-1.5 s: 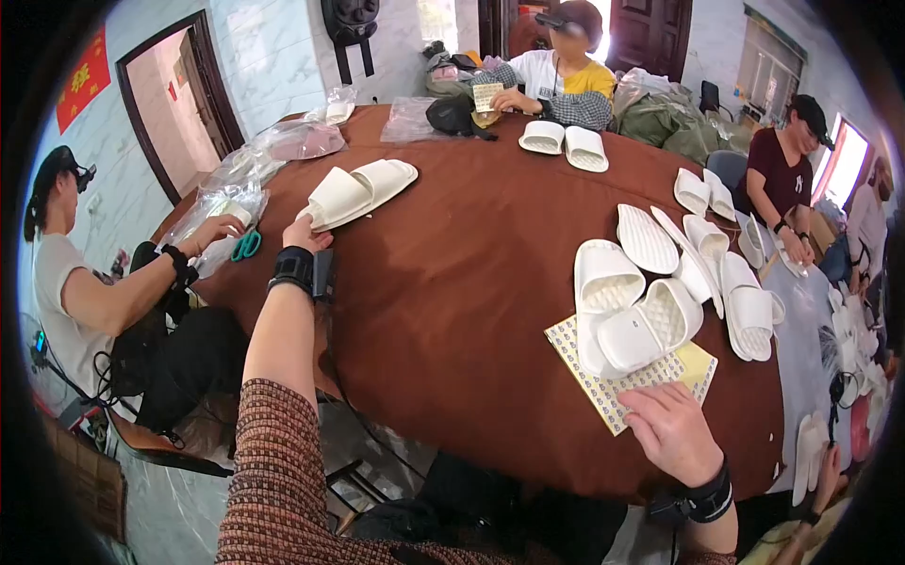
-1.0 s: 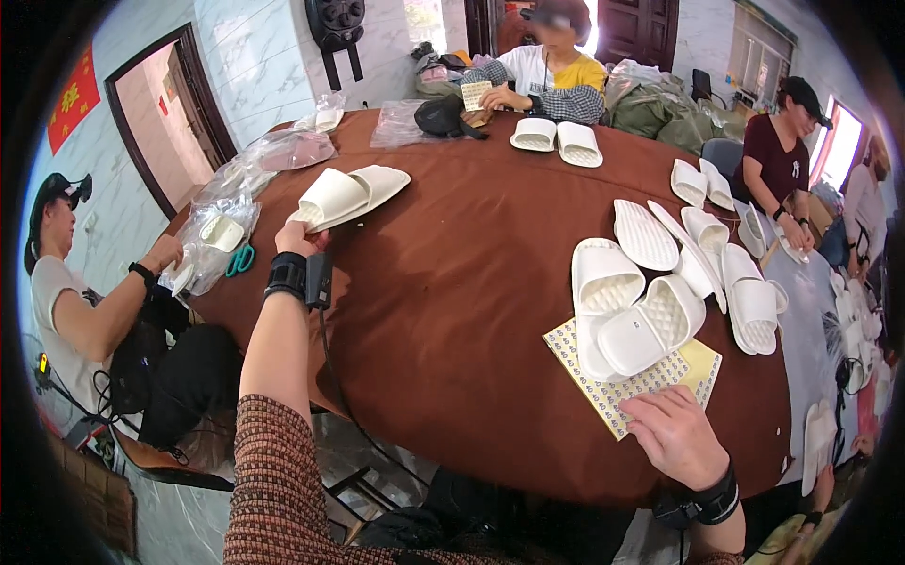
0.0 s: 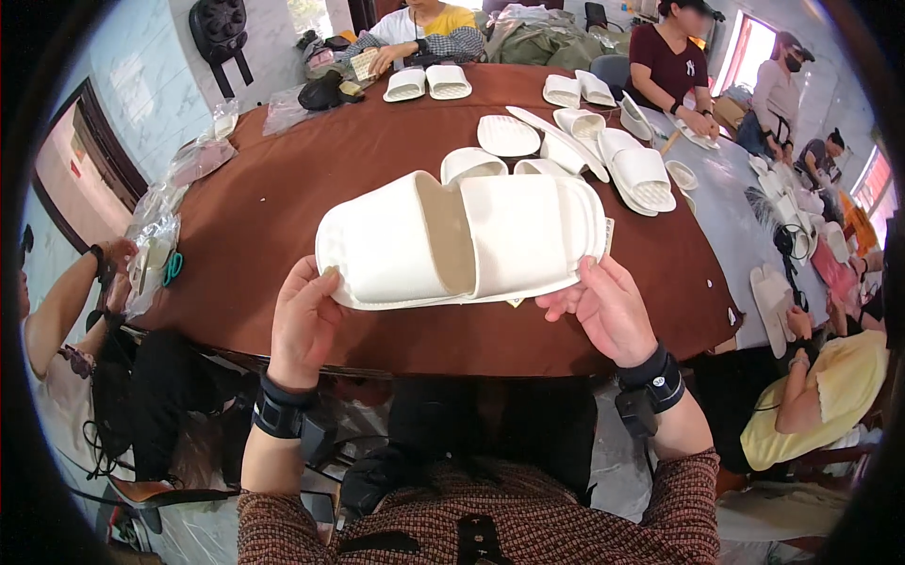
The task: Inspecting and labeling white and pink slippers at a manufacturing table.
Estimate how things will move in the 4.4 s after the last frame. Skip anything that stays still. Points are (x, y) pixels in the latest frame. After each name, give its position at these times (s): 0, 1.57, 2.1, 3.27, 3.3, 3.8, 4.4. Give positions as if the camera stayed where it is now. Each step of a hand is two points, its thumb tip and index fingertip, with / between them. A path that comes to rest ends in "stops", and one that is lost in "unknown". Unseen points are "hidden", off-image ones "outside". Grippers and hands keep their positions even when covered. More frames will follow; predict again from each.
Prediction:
white slipper labeled 42: (396, 247) (343, 276) stops
white slipper labeled 38: (523, 237) (430, 285) stops
left hand: (328, 268)/(336, 259) (272, 241)/(283, 232) (308, 494)/(309, 510) outside outside outside (359, 539)/(387, 529)
right hand: (586, 254)/(557, 251) (529, 252)/(511, 244) (574, 454)/(561, 455) (560, 462)/(549, 467) (561, 462)/(549, 467) (553, 475)/(542, 479) (404, 459)/(396, 456)

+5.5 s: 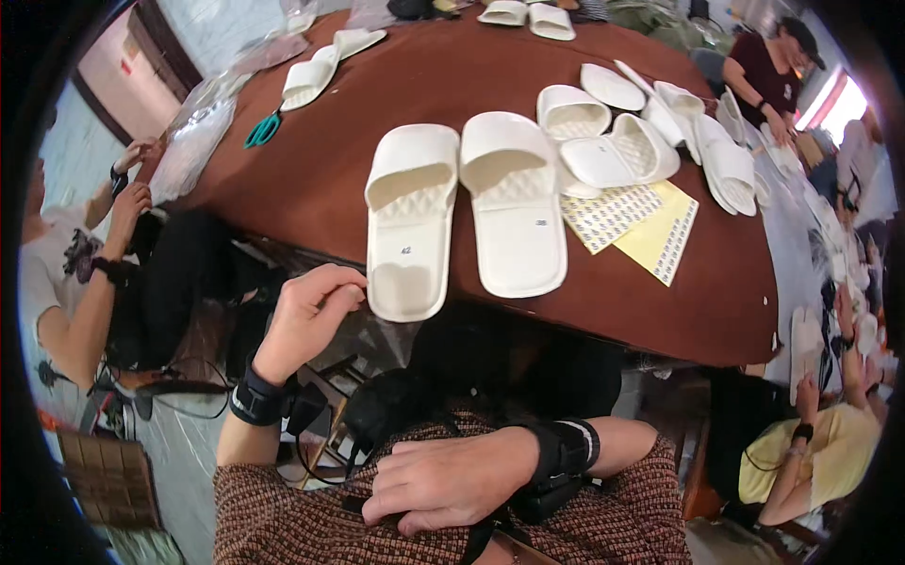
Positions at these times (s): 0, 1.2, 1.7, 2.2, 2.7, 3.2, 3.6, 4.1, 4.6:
left hand: (348, 290)/(360, 286) (442, 245)/(446, 216) (465, 254)/(475, 227) (480, 260)/(485, 226) (496, 268)/(487, 222) stops
right hand: (404, 532)/(377, 520) (567, 298)/(569, 271) outside (636, 418)/(639, 388) (547, 228)/(546, 214) (549, 224)/(549, 213) (547, 220)/(548, 217) (548, 217)/(550, 215) (547, 217)/(541, 201)

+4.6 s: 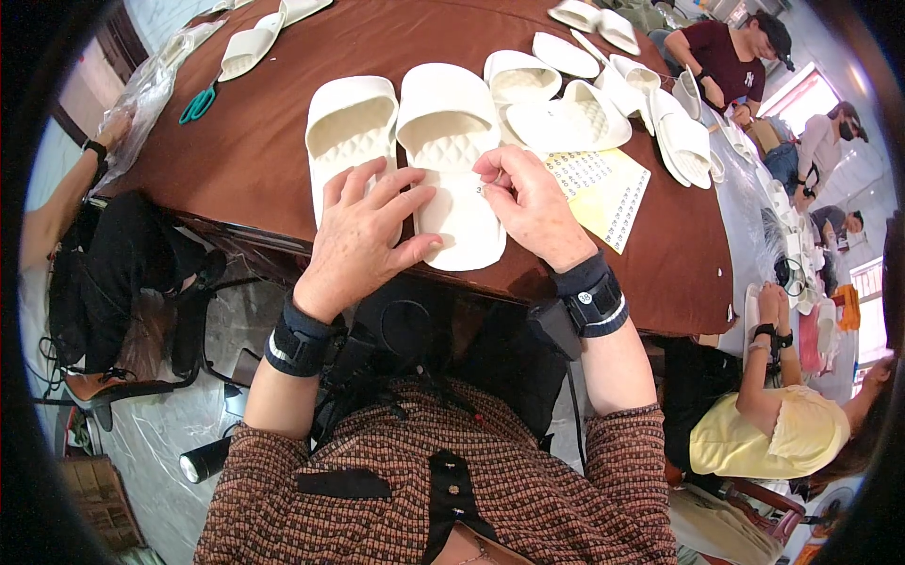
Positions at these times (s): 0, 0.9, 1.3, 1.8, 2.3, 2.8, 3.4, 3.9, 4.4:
left hand: (433, 241)/(426, 190) (436, 242)/(427, 190) (435, 243)/(426, 190) (434, 241)/(426, 191) (430, 245)/(432, 208) (422, 243)/(434, 197) (423, 242)/(438, 211) (432, 245)/(438, 201) (428, 243)/(442, 207)
right hand: (488, 188)/(483, 170) (491, 187)/(481, 168) (451, 197)/(441, 188) (450, 196)/(445, 186) (456, 180)/(451, 171) (453, 182)/(448, 170) (453, 181)/(446, 172) (454, 185)/(449, 177) (456, 186)/(454, 179)

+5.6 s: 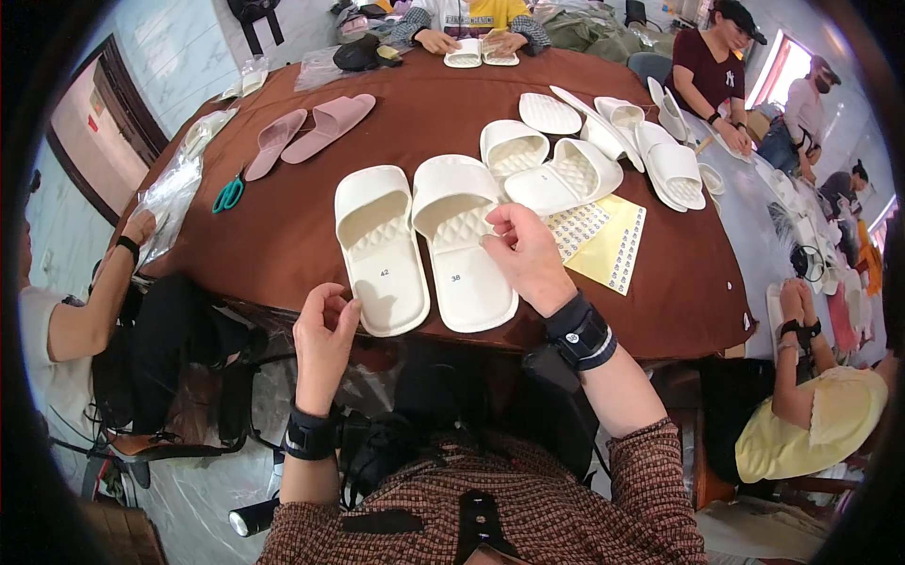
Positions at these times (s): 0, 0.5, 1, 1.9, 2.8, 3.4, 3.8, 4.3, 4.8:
white slipper labeled 42: (380, 250) (390, 243) (352, 234) (367, 223) (410, 252) (398, 246) (398, 227) (408, 194) (472, 199)
white slipper labeled 38: (462, 242) (472, 235) (483, 243) (660, 209) (495, 308) (465, 320) (544, 300) (550, 283) (538, 293)
left hand: (352, 303)/(340, 287) (350, 296)/(358, 283) (319, 288)/(332, 289) (346, 303)/(358, 286) (384, 362)/(392, 323) (360, 349)/(371, 327) (372, 336)/(393, 309) (452, 327)/(442, 286) (501, 349)/(495, 318)
right hand: (488, 239)/(492, 221) (471, 285)/(487, 234) (504, 272)/(493, 215) (682, 285)/(688, 229) (508, 238)/(517, 208) (483, 270)/(490, 250) (583, 274)/(582, 270) (648, 310)/(633, 291) (601, 320)/(579, 287)

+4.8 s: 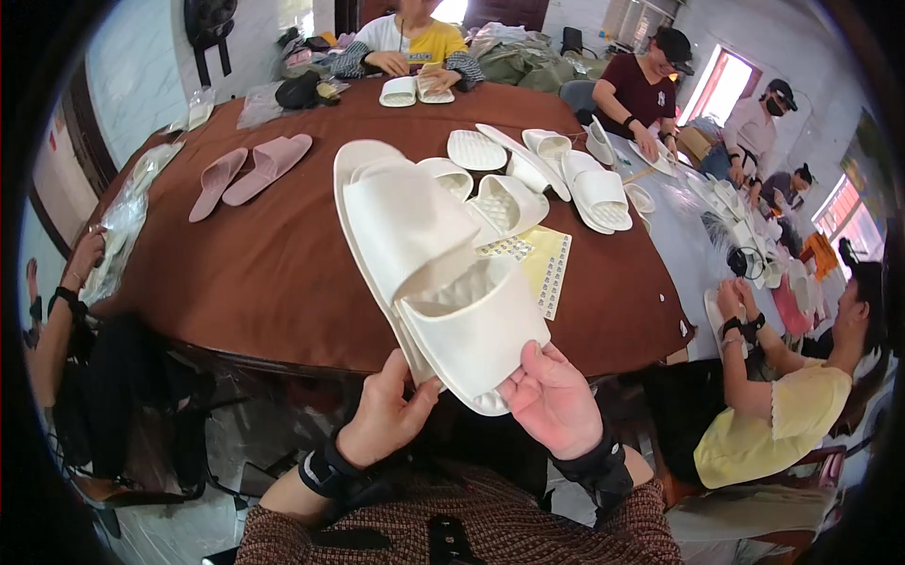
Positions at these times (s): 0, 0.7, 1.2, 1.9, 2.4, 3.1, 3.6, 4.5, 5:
white slipper labeled 42: (400, 240) (422, 230) (460, 229) (476, 232) (498, 245) (659, 222) stops
white slipper labeled 38: (467, 325) (453, 305) (480, 322) (483, 328) (519, 317) (679, 244) stops
small white slipper labeled 38: hidden hidden hidden hidden hidden (84, 241) (84, 241) (84, 241) (265, 215)
white slipper labeled 43: hidden hidden hidden hidden hidden (90, 203) (90, 203) (90, 203) (315, 184)
pink slipper: (218, 184) (218, 184) (218, 184) (218, 184) (218, 184) (218, 184) (218, 184) (218, 178) (258, 172)
pink slipper: (269, 167) (269, 167) (269, 167) (269, 167) (269, 167) (269, 167) (269, 167) (270, 168) (315, 151)
left hand: (438, 381)/(429, 352) (437, 371)/(434, 347) (462, 384)/(458, 353) (472, 389)/(471, 357) (477, 411)/(485, 380) (275, 234)/(274, 227) (239, 246)/(234, 238) (217, 217)/(197, 211) (241, 223)/(237, 202)
right hand: (530, 344)/(507, 316) (536, 368)/(492, 352) (548, 352)/(533, 313) (546, 368)/(530, 334) (592, 338)/(562, 329) (621, 245)/(608, 241) (579, 278)/(569, 277) (584, 292)/(574, 289) (580, 292)/(573, 291)

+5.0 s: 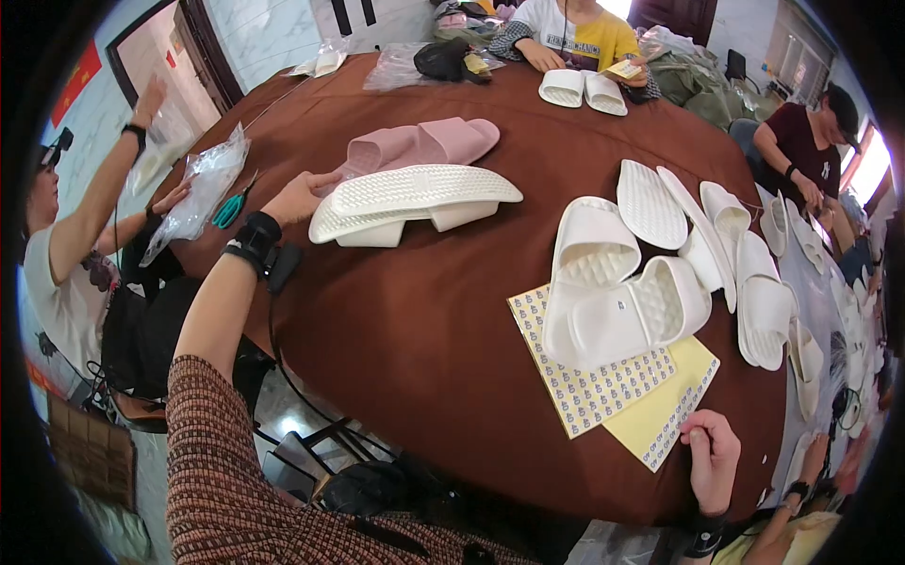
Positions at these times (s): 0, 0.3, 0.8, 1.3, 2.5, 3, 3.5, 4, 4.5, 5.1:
small white slipper labeled 38: (368, 215) (391, 245) (384, 308) (415, 386) (453, 396) (368, 343) (430, 334) (443, 349) stops
white slipper labeled 43: (438, 191) (471, 214) (473, 260) (493, 320) (686, 453) (664, 438) (572, 397) (532, 392) stops
pink slipper: (373, 151) (403, 174) (399, 230) stops
pink slipper: (448, 143) (492, 158) (497, 197) stops
left hand: (344, 206)/(346, 177) (353, 252)/(359, 219) (372, 315)/(377, 278) (401, 308)/(444, 278) (324, 353)/(342, 315) (258, 282)/(272, 236) (409, 223)/(439, 184) (426, 333)/(445, 298) (462, 453)/(465, 435) (425, 386)/(433, 374)
right hand: (696, 430)/(690, 425) (696, 423)/(689, 419) (698, 414)/(691, 408) (694, 411)/(690, 402) (761, 418)/(741, 399) (765, 416)/(749, 396) (650, 288)/(634, 275) (596, 267)/(592, 237) (557, 439)/(552, 413) (532, 449)/(528, 434)

